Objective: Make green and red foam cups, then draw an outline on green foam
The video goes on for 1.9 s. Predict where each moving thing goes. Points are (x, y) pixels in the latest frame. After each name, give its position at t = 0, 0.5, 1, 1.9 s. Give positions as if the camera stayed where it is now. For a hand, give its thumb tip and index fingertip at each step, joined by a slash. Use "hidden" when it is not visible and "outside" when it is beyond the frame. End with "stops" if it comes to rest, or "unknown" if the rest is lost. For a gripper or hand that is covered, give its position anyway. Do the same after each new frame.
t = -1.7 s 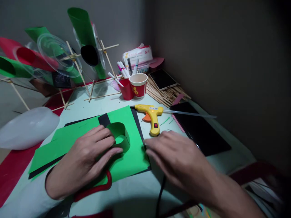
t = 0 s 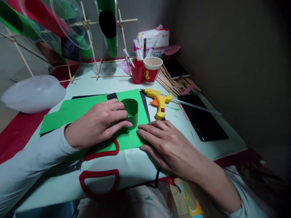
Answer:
yellow hot glue gun: (159, 100) (159, 100) (159, 100) (165, 89)
right hand: (142, 145)/(140, 140) (141, 147)/(136, 133) (163, 112)/(166, 110) (168, 99)/(162, 99)

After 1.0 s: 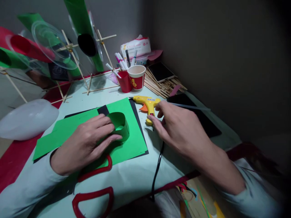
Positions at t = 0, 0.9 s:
yellow hot glue gun: (149, 105) (148, 96)
right hand: (151, 118)/(154, 115) (149, 106)/(146, 106)

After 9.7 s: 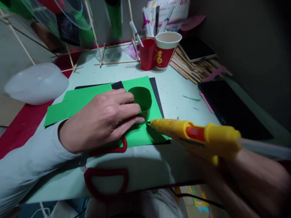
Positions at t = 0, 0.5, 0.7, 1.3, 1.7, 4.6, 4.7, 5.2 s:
green foam cup ring: (140, 104) (139, 105) (141, 105) (146, 97) (144, 97) hidden hidden hidden
yellow hot glue gun: (200, 138) (267, 120) (270, 121) (254, 114) (228, 106) (180, 103) (180, 104) (182, 108)
left hand: (143, 119)/(129, 125) (126, 117)/(142, 107) (119, 107)/(130, 113) (134, 102)/(150, 88) (135, 111)/(151, 89) unknown
right hand: (193, 166)/(178, 147) (240, 144)/(227, 144) (247, 147)/(234, 147) (244, 132)/(224, 146) (220, 122)/(237, 152) (180, 116)/(190, 132) (182, 118)/(195, 136) (182, 121)/(177, 115)

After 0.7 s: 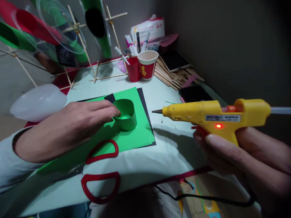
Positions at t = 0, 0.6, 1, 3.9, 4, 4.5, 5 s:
green foam cup ring: (125, 114) (128, 108) (127, 108) hidden hidden hidden hidden
yellow hot glue gun: (219, 118) (203, 114) (189, 109) (159, 109) (159, 110) (161, 113) (161, 117)
left hand: (106, 118)/(117, 122) (118, 113)/(130, 100) (120, 120)/(132, 101) unknown
right hand: (205, 140)/(203, 142) (196, 129)/(190, 141) (183, 122)/(200, 145) (160, 120)/(169, 132) (161, 122)/(173, 135) (161, 124)/(158, 119) (162, 129)/(156, 117)

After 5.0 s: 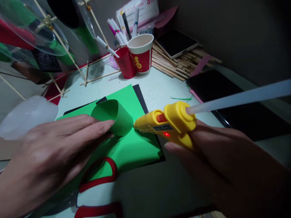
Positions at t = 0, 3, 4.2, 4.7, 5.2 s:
yellow hot glue gun: (167, 124) (203, 125) (148, 106) (149, 108) (149, 109)
right hand: (172, 143)/(160, 123) (205, 158)/(205, 171) (150, 120)/(147, 122) unknown

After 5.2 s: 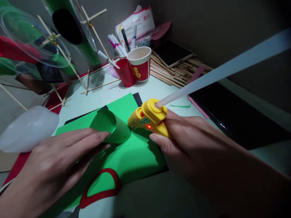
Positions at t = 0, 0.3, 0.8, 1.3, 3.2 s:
yellow hot glue gun: (150, 119) (152, 122) (156, 128) (159, 132) (154, 117)
left hand: (90, 156)/(106, 137) (89, 156)/(109, 138) (94, 155)/(108, 139) (96, 156)/(112, 140) (86, 158)/(103, 139)
right hand: (158, 132)/(157, 137) (161, 135)/(158, 139) (165, 145)/(181, 167) (166, 151)/(177, 171) (157, 123)/(155, 142)

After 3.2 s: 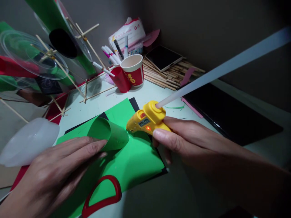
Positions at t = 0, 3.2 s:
green foam cup ring: (108, 134) (101, 133)
yellow hot glue gun: (148, 121) (184, 126)
left hand: (86, 167)/(101, 146) (77, 157)/(99, 141)
right hand: (151, 126)/(151, 146) (198, 152)/(183, 141)

